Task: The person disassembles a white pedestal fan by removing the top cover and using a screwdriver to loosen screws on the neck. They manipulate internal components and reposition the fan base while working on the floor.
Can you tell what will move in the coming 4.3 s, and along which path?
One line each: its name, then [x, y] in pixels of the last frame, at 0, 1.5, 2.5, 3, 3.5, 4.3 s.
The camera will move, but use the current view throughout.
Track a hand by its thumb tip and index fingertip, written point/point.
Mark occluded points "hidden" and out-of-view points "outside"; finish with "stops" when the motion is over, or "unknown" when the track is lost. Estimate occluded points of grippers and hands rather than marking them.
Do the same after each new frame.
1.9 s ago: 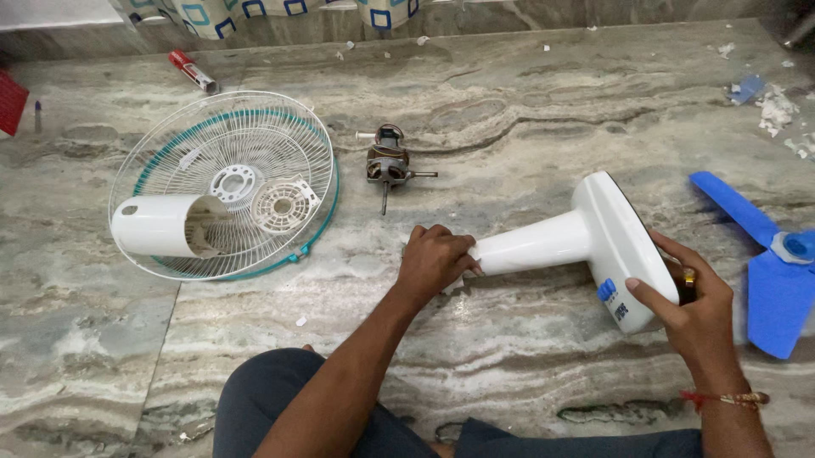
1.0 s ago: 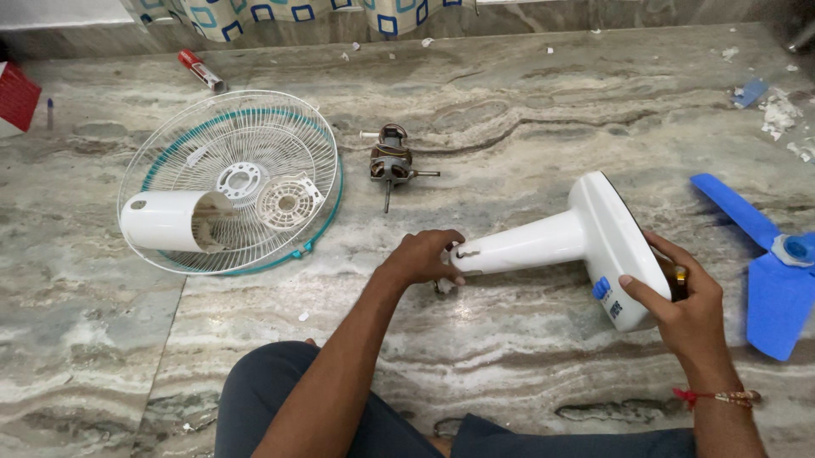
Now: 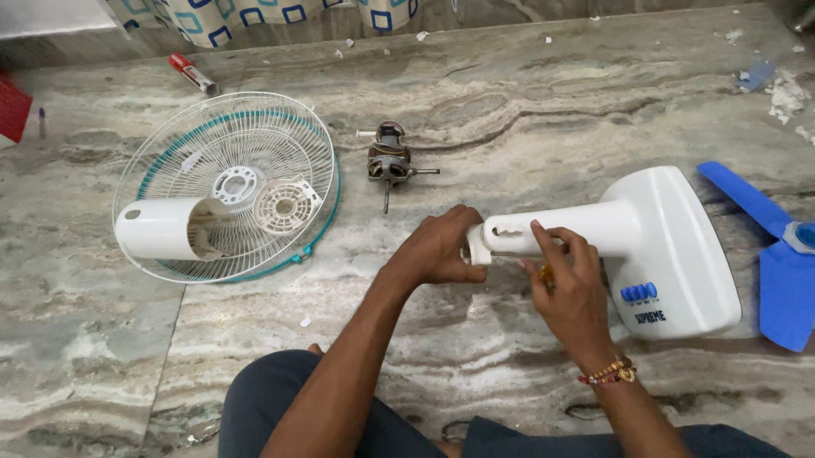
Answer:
white fan stand with base: [618, 239] [622, 261] [560, 269] [521, 278] [495, 275] [528, 277]
yellow-handled screwdriver: [548, 275] [673, 239] [652, 249] [644, 252] hidden hidden
left hand: [479, 274]/[477, 229] [576, 301]/[574, 170] [591, 276]/[581, 184] [611, 273]/[611, 168] [631, 270]/[632, 177] [611, 261]/[611, 175]
right hand: [522, 265]/[533, 220] [633, 213]/[631, 197] [625, 225]/[621, 208] [637, 224]/[611, 204] [619, 230]/[598, 207] [617, 226]/[610, 208]

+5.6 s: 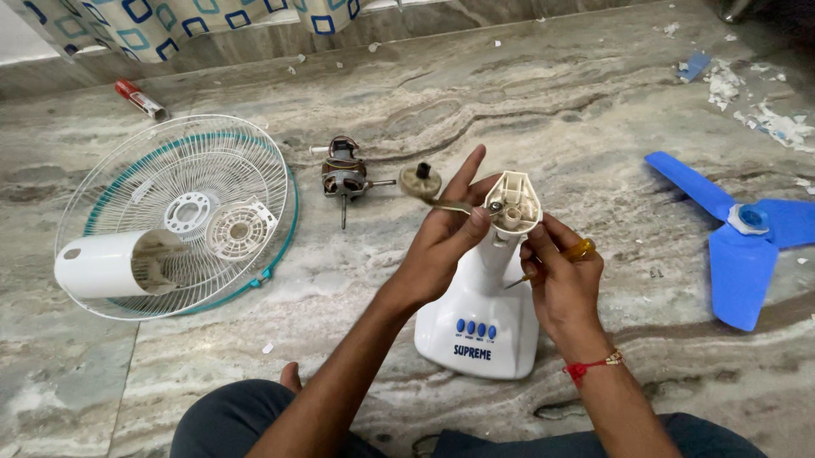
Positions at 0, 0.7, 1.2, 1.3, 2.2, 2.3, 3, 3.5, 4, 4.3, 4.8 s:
white fan stand with base: [481, 280] [484, 280] [490, 282] [488, 284] [482, 282] [480, 280] [480, 277] [483, 281] [472, 262] [469, 259] [463, 273]
yellow-handled screwdriver: [572, 254] [569, 252] [573, 246] [569, 245] [613, 251] [622, 248] [595, 241] [546, 248] [518, 253] [503, 264] [503, 267]
white wing knob bolt: hidden hidden hidden hidden hidden hidden hidden hidden hidden [501, 164] [480, 170]
left hand: [489, 210]/[482, 150] [496, 188]/[498, 202] [516, 192]/[486, 167] [532, 220]/[495, 149] [518, 236]/[493, 141] [518, 237]/[494, 142] [518, 238]/[516, 155] [517, 243]/[516, 174] [485, 176]/[483, 127] [473, 158]/[473, 114] [462, 145]/[455, 115]
right hand: [534, 228]/[532, 213] [530, 225]/[529, 209] [531, 221]/[529, 203] [526, 223]/[524, 207] [583, 214]/[594, 208] [592, 206]/[603, 202] [557, 197]/[565, 177] [506, 233]/[517, 164] [487, 246]/[493, 202] [474, 253]/[494, 194] [472, 259]/[483, 203]

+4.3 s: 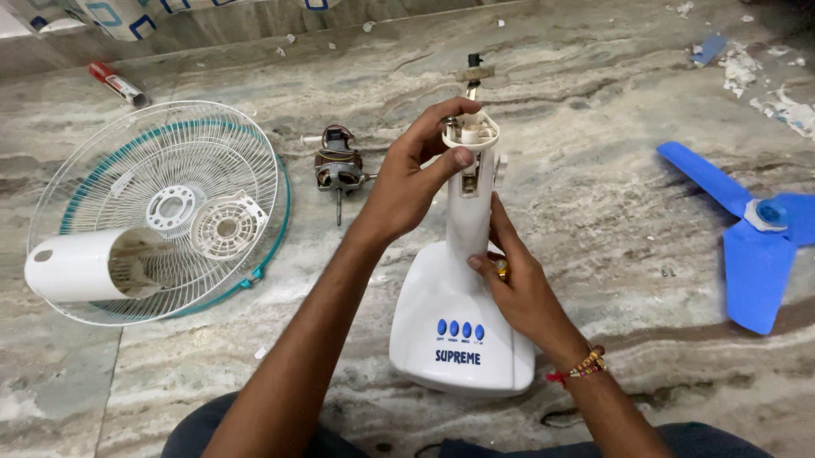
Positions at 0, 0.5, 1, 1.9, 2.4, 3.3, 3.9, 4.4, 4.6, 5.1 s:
white fan stand with base: [466, 265] [459, 280] [455, 285] [454, 296] [457, 302] [457, 315] [456, 325] [452, 333] stops
yellow-handled screwdriver: [502, 270] [502, 272] [493, 274] [491, 278] [490, 279] [540, 245] [555, 220] [554, 238] [549, 246] [563, 237]
white wing knob bolt: [502, 163] [479, 169] [477, 174] [462, 180] [459, 188] [493, 198] [513, 208] [519, 225] [513, 229] [516, 214]
left hand: [472, 157]/[473, 109] [460, 143]/[453, 109] [462, 147]/[449, 117] [429, 139]/[429, 127] [427, 144]/[427, 143] [466, 154]/[466, 133] [491, 171]/[495, 147] [501, 183]/[502, 153] stops
right hand: [472, 258]/[494, 194] [469, 264]/[482, 203] [463, 271]/[477, 204] [457, 276]/[467, 211] [459, 279]/[464, 220] [501, 228]/[501, 197] [507, 223]/[511, 202] [527, 230]/[519, 215] [525, 226]/[515, 213] [520, 220]/[513, 206]

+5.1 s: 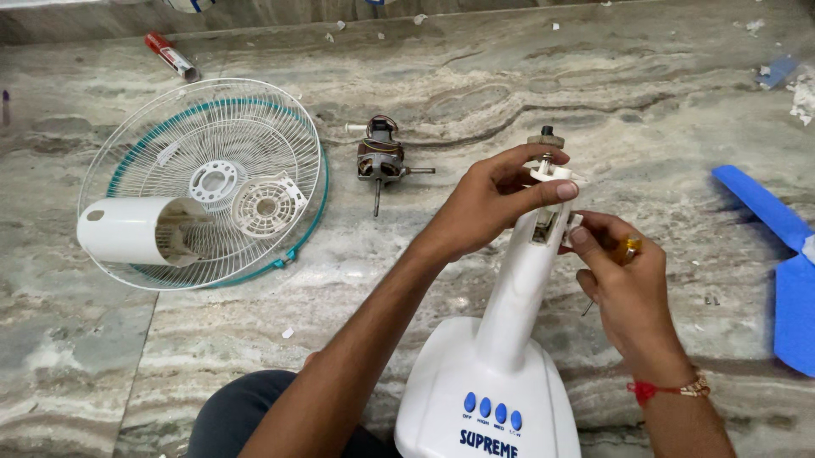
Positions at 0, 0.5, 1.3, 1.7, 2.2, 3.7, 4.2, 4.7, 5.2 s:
white fan stand with base: [503, 343] [504, 344] [503, 343] [507, 343] [505, 341] [512, 282] [521, 264] [522, 265] [515, 269]
yellow-handled screwdriver: [624, 254] [635, 255] [633, 252] [630, 264] [631, 257] [628, 226] [628, 234] [620, 235] [607, 235]
white wing knob bolt: [573, 225] [570, 227] [573, 231] [572, 237] [574, 233] [570, 199] stops
left hand: [568, 192]/[567, 159] [562, 192]/[561, 158] [566, 194]/[564, 161] [565, 196]/[566, 159] [561, 192]/[564, 156] [560, 192]/[563, 138] [552, 192]/[562, 140] [558, 188]/[562, 135] [552, 183]/[553, 138]
right hand: [578, 232]/[571, 217] [591, 232]/[599, 213] [600, 218]/[577, 214] [577, 240]/[582, 220] [570, 240]/[573, 215] [586, 195]/[569, 186] [572, 218]/[578, 182] [575, 209]/[567, 189] [564, 215]/[588, 176]

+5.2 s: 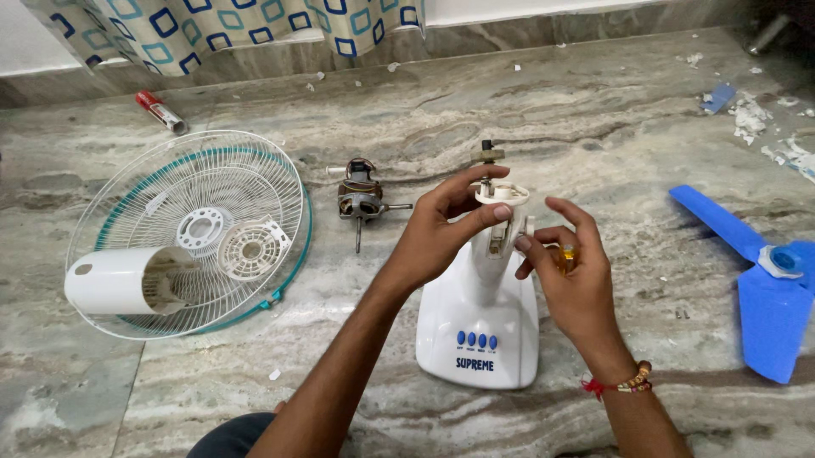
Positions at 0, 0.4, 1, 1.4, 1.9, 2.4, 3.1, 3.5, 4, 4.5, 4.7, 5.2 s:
yellow-handled screwdriver: [564, 258] [587, 253] [583, 254] [584, 254] [580, 253] [570, 254] [578, 255] [571, 257] [593, 255] [618, 248] [618, 247] [594, 265]
white wing knob bolt: [527, 230] [529, 234] [536, 233] [539, 233] [535, 232] [531, 229] [532, 240] [533, 230] [544, 227] [570, 216] [567, 214] [545, 241]
left hand: [506, 215]/[506, 173] [506, 217]/[507, 171] [509, 221]/[510, 173] [515, 234]/[519, 176] [508, 236]/[515, 177] [502, 225]/[509, 174] [504, 218]/[508, 170] [503, 219]/[508, 172] [505, 223]/[508, 172] [500, 217]/[506, 181] [495, 196]/[504, 175] [493, 180]/[495, 183]
right hand: [524, 242]/[543, 205] [550, 233]/[555, 214] [554, 230]/[547, 222] [540, 244]/[545, 222] [538, 246]/[540, 225] [540, 240]/[531, 231] [537, 243]/[535, 227] [533, 239]/[528, 228] [549, 242]/[553, 224] [577, 227]/[575, 216] [581, 225]/[576, 215] [564, 241]/[549, 239]

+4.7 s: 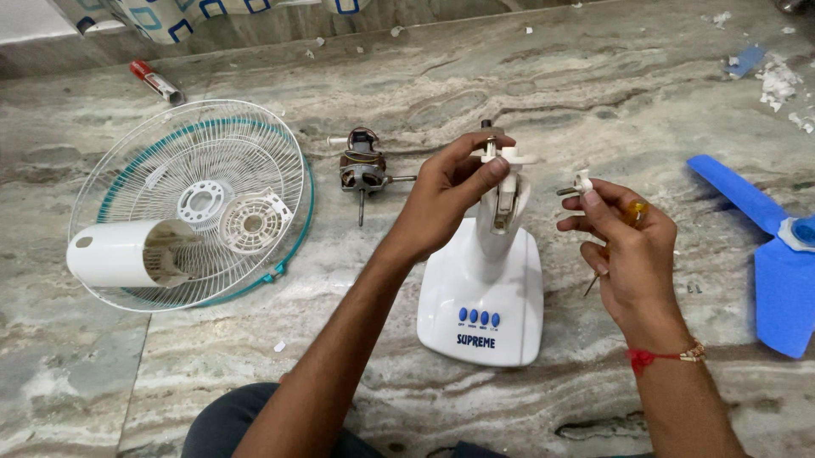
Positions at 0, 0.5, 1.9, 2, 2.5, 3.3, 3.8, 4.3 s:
white fan stand with base: [485, 270] [478, 276] [477, 277] [477, 278] [474, 276] [469, 273] [459, 274] [459, 279]
yellow-handled screwdriver: [632, 219] [605, 238] [588, 246] [587, 246] [598, 247] [585, 247] [588, 245] [586, 238]
white wing knob bolt: [578, 184] [554, 214] [534, 227] [533, 227] [536, 215] stops
left hand: [503, 164]/[512, 142] [501, 146]/[503, 152] [496, 151]/[501, 151] [499, 154]/[503, 142] [490, 162]/[501, 137] [488, 192]/[506, 139] [486, 204]/[503, 148] [488, 200]/[506, 146]
right hand: [592, 196]/[587, 186] [575, 213]/[559, 212] [553, 228]/[540, 229] [552, 228]/[539, 229] [549, 224]/[544, 206] [540, 229]/[543, 210] [540, 229]/[548, 194] [548, 229]/[543, 197]

